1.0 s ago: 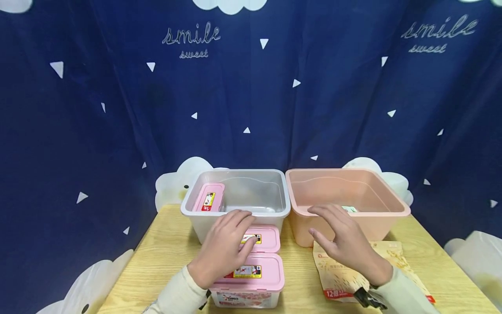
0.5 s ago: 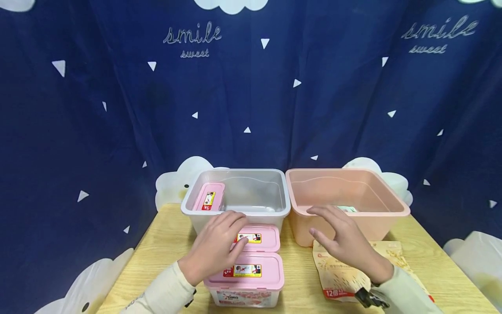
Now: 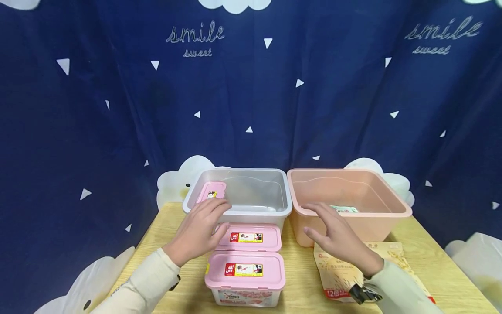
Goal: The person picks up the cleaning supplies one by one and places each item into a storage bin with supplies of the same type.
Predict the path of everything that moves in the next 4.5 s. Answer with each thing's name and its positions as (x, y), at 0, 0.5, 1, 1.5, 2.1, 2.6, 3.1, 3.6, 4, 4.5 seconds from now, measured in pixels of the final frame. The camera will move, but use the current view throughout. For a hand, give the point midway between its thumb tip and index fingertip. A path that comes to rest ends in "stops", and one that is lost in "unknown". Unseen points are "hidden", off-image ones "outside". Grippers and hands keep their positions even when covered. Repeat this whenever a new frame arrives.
left hand: (231, 215) (202, 201) (189, 199) (188, 200) (190, 200) stops
right hand: (306, 216) (287, 213) (271, 211) (259, 210) (249, 210) (248, 212) (244, 214) (250, 219) (256, 222) (265, 228)

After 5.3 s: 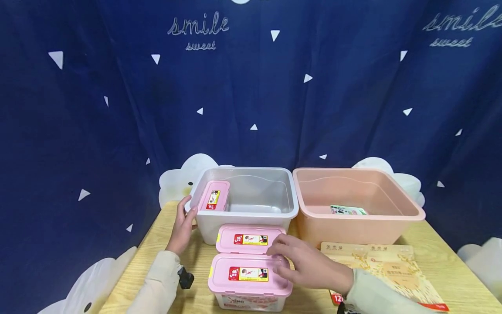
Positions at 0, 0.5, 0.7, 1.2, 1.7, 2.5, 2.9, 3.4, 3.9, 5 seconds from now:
pink-lidded plastic box: (249, 282) (249, 282) (249, 282) (247, 286) (247, 286) (247, 287) (247, 286) (247, 286) (252, 283) (311, 243)
right hand: (273, 262) (270, 272) (267, 278) (263, 281) (255, 284) (256, 285) (259, 283) (263, 284) (268, 282) (329, 241)

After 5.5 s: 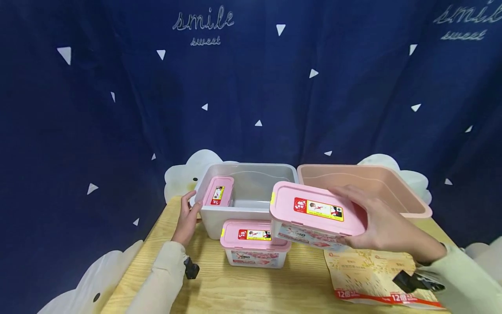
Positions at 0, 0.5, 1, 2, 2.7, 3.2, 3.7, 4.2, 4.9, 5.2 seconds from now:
pink-lidded plastic box: (317, 215) (306, 197) (288, 179) (258, 175) (256, 176) (251, 178) (248, 182) (251, 188) stops
right hand: (331, 215) (317, 193) (305, 175) (272, 169) (268, 170) (263, 174) (259, 180) stops

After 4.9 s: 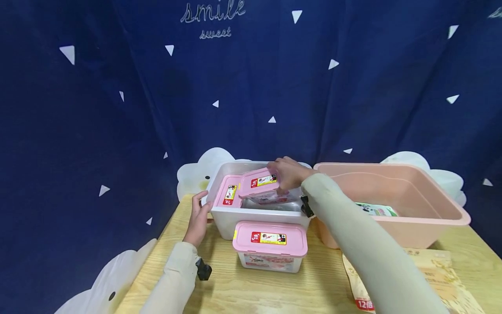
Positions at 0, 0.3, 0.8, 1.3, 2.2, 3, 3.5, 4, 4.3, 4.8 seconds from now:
right hand: (272, 182) (273, 183) (280, 187) (280, 185) (281, 191) (280, 193) (282, 191) (285, 193) stops

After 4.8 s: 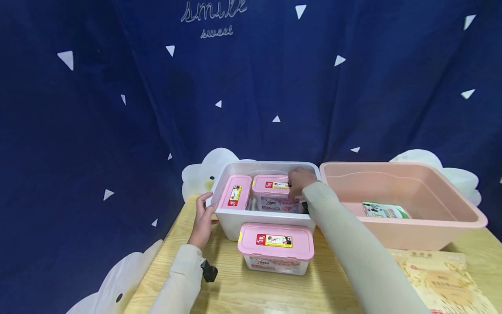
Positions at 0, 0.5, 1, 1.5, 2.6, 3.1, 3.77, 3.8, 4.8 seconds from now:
right hand: (293, 192) (282, 169) (275, 190) (290, 214) (306, 258) (302, 253) (294, 248) (293, 248) (284, 247)

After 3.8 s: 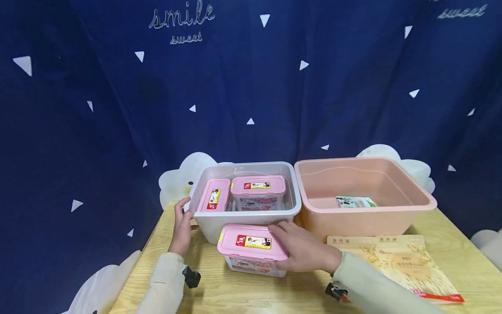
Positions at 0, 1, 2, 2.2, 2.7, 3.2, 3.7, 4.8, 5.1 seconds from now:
pink-lidded plastic box: (254, 249) (253, 250) (263, 254) (283, 255) (308, 246) (324, 230) (343, 213) (301, 165) (293, 166)
right hand: (272, 244) (264, 244) (280, 251) (299, 251) (325, 244) (339, 229) (361, 216) (319, 159) (310, 161)

